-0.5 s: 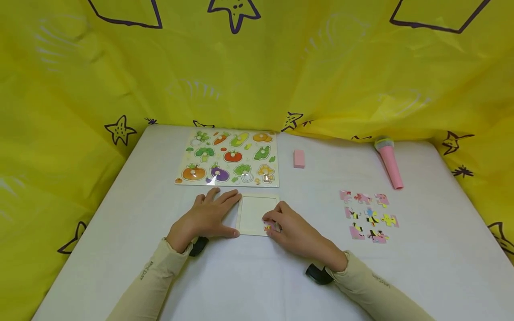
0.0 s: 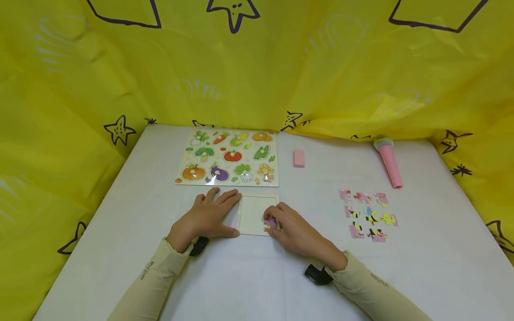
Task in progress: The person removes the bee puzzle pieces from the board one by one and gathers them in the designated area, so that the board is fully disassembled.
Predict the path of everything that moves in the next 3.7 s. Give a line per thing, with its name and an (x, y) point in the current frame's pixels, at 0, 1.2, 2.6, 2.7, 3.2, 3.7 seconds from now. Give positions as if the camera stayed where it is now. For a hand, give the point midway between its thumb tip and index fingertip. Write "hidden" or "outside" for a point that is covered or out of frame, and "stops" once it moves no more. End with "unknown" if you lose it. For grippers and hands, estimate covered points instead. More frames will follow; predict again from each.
pink bee puzzle piece: (271, 225) (282, 226) (342, 227) (347, 228) (377, 232) (398, 235)
right hand: (270, 228) (287, 223) (349, 222) (354, 223) (385, 226) (403, 227)

